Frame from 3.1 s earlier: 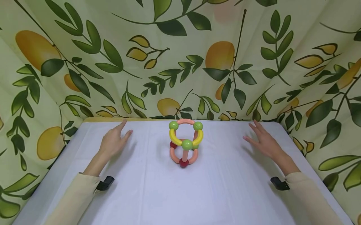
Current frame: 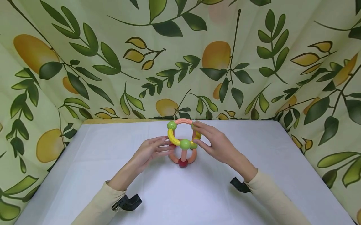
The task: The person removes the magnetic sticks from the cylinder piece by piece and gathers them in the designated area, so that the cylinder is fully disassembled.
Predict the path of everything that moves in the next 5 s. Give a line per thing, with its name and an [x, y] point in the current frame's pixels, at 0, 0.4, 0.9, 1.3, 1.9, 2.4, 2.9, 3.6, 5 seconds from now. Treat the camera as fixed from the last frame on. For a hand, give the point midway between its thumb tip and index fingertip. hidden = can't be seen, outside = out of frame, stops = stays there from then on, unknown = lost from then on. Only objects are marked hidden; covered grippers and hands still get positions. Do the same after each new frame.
right hand: [195, 136] [187, 143] [184, 147] [184, 148] [184, 148] [184, 148] [184, 148] [185, 146] [199, 142]

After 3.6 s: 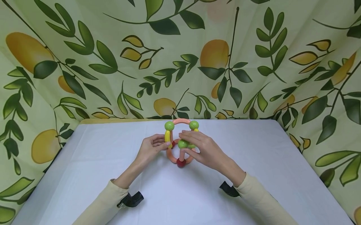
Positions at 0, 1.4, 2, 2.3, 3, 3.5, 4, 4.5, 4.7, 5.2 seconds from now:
yellow curved magnetic stick: [168, 139] [168, 139] [168, 141] [169, 143] [172, 146] [172, 145] [172, 146] [174, 148] [176, 148] [183, 148]
pink curved magnetic stick: [181, 121] [181, 121] [180, 121] [179, 121] [177, 123] [178, 123] [177, 123] [175, 124] [172, 125] [170, 128]
green magnetic ball: [169, 126] [169, 126] [169, 127] [169, 129] [170, 133] [170, 133] [169, 133] [169, 136] [169, 138] [174, 141]
left hand: [169, 141] [168, 140] [168, 143] [168, 146] [168, 142] [170, 140] [171, 141] [170, 146] [169, 148] [172, 152]
right hand: [183, 146] [197, 141] [195, 144] [195, 143] [201, 144] [194, 157] [190, 157] [193, 158] [194, 157] [197, 151]

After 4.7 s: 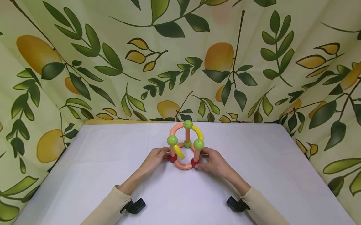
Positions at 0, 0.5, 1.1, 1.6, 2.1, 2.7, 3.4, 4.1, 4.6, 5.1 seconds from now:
yellow curved magnetic stick: [178, 151] [186, 151] [193, 149] [193, 149] [193, 149] [194, 150] [194, 149] [193, 151] stops
pink curved magnetic stick: [175, 128] [173, 130] [174, 136] stops
green magnetic ball: [172, 141] [177, 143] [184, 146] stops
left hand: [172, 150] [174, 155] [179, 157] [173, 147] [174, 142] [172, 138] [186, 147] [188, 150] [186, 147] [178, 137]
right hand: [197, 161] [200, 154] [202, 149] [208, 146] [208, 148] [197, 152] [192, 152] stops

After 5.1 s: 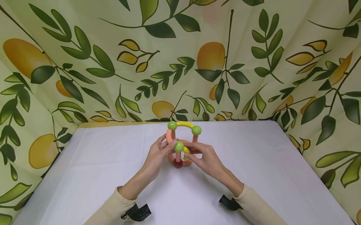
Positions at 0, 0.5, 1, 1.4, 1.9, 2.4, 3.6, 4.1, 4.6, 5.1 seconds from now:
yellow curved magnetic stick: [187, 153] [188, 154] [188, 156] [188, 156] [208, 156] [220, 141] [220, 139] stops
left hand: [173, 137] [173, 137] [173, 138] [173, 137] [173, 137] [173, 137] [173, 138] [165, 134] [165, 131] [172, 139]
right hand: [185, 152] [184, 151] [183, 150] [185, 150] [205, 150] [220, 136] [223, 133] [222, 134] [205, 142] [195, 148]

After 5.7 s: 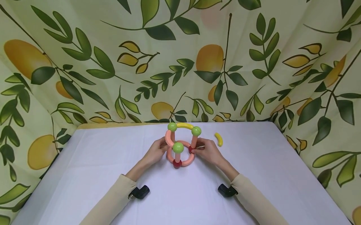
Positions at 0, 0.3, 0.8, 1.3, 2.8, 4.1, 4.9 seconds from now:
pink curved magnetic stick: [168, 137] [169, 139] [175, 146] [183, 147] [183, 147] [180, 149] [176, 149]
green magnetic ball: [178, 148] [181, 148] [190, 147] [197, 143] stops
left hand: [171, 141] [170, 143] [168, 150] [168, 154] [183, 146] [183, 149] [178, 153]
right hand: [193, 148] [193, 147] [192, 142] [188, 140] [200, 144] stops

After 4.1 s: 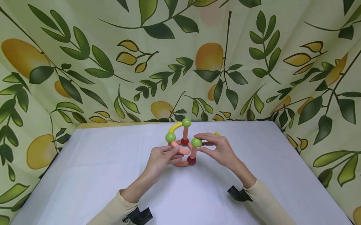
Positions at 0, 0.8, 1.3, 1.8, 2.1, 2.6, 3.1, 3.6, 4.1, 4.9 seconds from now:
green magnetic ball: [196, 143] [195, 143] [194, 143] [194, 143] [194, 144] [193, 144] [193, 143] [193, 142] [197, 139] [217, 137]
left hand: [182, 148] [178, 153] [188, 158] [193, 155] [196, 154] stops
right hand: [198, 145] [197, 145] [196, 145] [195, 145] [196, 145] [195, 145] [196, 144] [196, 143] [199, 139] [219, 137]

